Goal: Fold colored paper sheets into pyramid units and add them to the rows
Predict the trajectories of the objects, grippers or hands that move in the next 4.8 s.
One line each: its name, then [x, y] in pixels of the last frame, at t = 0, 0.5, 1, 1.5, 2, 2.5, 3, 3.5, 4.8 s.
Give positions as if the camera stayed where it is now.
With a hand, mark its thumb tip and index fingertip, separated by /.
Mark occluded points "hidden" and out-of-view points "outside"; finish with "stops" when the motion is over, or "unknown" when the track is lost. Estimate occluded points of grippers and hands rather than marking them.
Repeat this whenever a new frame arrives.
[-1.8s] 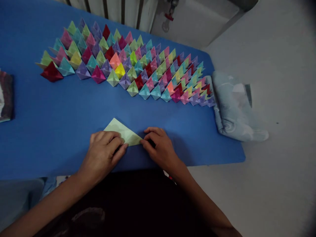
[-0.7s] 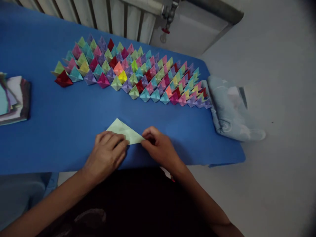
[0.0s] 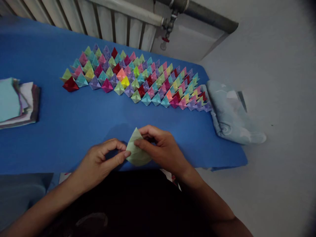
light green origami paper: [137, 149] [136, 148] [137, 145] [138, 144] [136, 140] [136, 140] [135, 140] [136, 136] [148, 99]
left hand: [128, 151]/[127, 154] [130, 143]/[133, 143] [130, 152]/[134, 147] [129, 152]/[134, 150] [132, 147]/[131, 147] [131, 145]/[129, 147] [124, 153]/[138, 150] [124, 141]/[124, 131] [144, 95]/[144, 98]
right hand: [135, 140]/[133, 140] [132, 133]/[127, 129] [147, 147]/[143, 148] [151, 156]/[145, 145] [150, 149]/[149, 150] [151, 148]/[151, 151] [156, 150]/[148, 151] [140, 142]/[140, 139] [154, 94]/[158, 84]

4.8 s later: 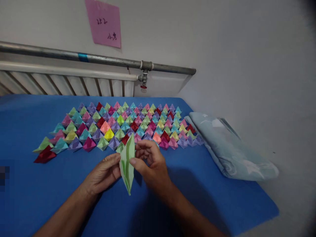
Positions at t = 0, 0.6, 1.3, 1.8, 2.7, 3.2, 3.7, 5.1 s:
light green origami paper: [127, 163] [132, 166] [126, 178] [125, 180] [128, 170] [120, 215] stops
left hand: [123, 158]/[125, 157] [126, 160]/[122, 166] [123, 162]/[123, 164] [124, 165]/[124, 161] [128, 171]/[120, 176] [115, 216]/[102, 231] [109, 223]/[117, 216] [109, 214]/[107, 212]
right hand: [132, 159]/[136, 145] [133, 165]/[128, 165] [127, 179]/[120, 177] [127, 166]/[129, 154] [130, 164]/[131, 154] [128, 207]/[121, 209] [131, 214]/[124, 216] [131, 205]/[132, 211]

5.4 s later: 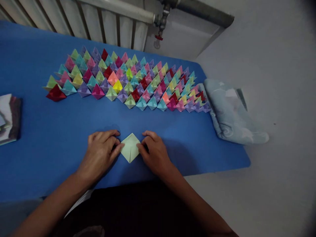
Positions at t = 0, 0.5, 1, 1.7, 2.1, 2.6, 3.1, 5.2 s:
left hand: [123, 143]/[120, 146] [123, 147]/[136, 143] [119, 148]/[129, 145] [120, 150]/[128, 145] [122, 149]/[126, 145] [123, 145]/[122, 145] [125, 142]/[120, 143] unknown
right hand: [140, 143]/[140, 147] [141, 143]/[141, 144] [139, 149]/[132, 149] [131, 155]/[126, 150] [130, 148]/[128, 150] [129, 145]/[130, 146] [130, 144]/[130, 144] [139, 148]/[137, 148]

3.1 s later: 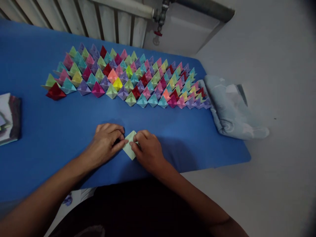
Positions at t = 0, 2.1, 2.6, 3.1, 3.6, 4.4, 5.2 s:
light green origami paper: [131, 145] [132, 148] [132, 128] [136, 141] [136, 136] [135, 141] [135, 141]
right hand: [132, 141]/[132, 142] [141, 145]/[139, 145] [149, 131]/[148, 124] [137, 139]/[133, 136] [139, 138]/[136, 137] [143, 146]/[141, 147] [142, 140]/[144, 145]

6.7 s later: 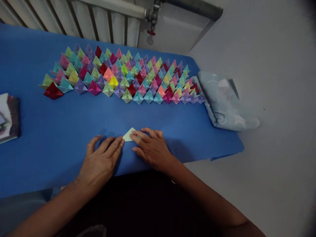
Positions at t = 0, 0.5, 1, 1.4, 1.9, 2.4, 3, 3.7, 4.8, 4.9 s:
light green origami paper: [131, 136] [131, 134] [134, 135] [134, 138] [133, 138] [139, 141] stops
left hand: [114, 152]/[128, 141] [125, 149]/[135, 136] [130, 146]/[135, 139] [130, 143]/[132, 137] [131, 143]/[138, 129] [139, 151]/[143, 133] [140, 145]/[142, 135] [140, 143]/[141, 135] [142, 143]/[142, 135] [144, 145]/[144, 136]
right hand: [132, 149]/[130, 136] [132, 149]/[131, 137] [146, 145]/[143, 139] [141, 144]/[135, 131] [140, 140]/[136, 130] [144, 136]/[141, 127] [140, 139]/[147, 127] [137, 139]/[143, 130] [140, 138]/[144, 128] [141, 138]/[144, 127]

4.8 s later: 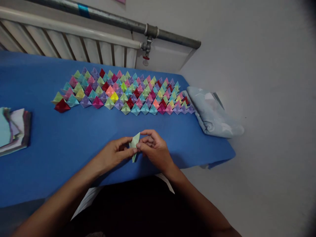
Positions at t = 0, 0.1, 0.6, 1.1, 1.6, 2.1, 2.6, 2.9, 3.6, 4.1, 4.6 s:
light green origami paper: [135, 146] [134, 146] [133, 147] [134, 144] [136, 137] [137, 134] [134, 129] [135, 129] [135, 131] [136, 135] [136, 139]
left hand: [139, 149]/[139, 143] [140, 150]/[140, 143] [141, 150]/[144, 148] [139, 147]/[140, 137] [133, 142]/[130, 131] [133, 139]/[131, 143] [132, 136]/[132, 139] [132, 135]/[133, 139] [129, 133]/[131, 131] [130, 136]/[132, 134] [134, 136]/[128, 134]
right hand: [137, 144]/[140, 135] [138, 144]/[141, 135] [138, 144]/[141, 135] [140, 144]/[140, 132] [139, 138]/[138, 125] [138, 137]/[137, 123] [134, 131]/[135, 131] [135, 131]/[139, 136] [135, 131]/[134, 127] [141, 135]/[133, 130] [141, 139]/[133, 131]

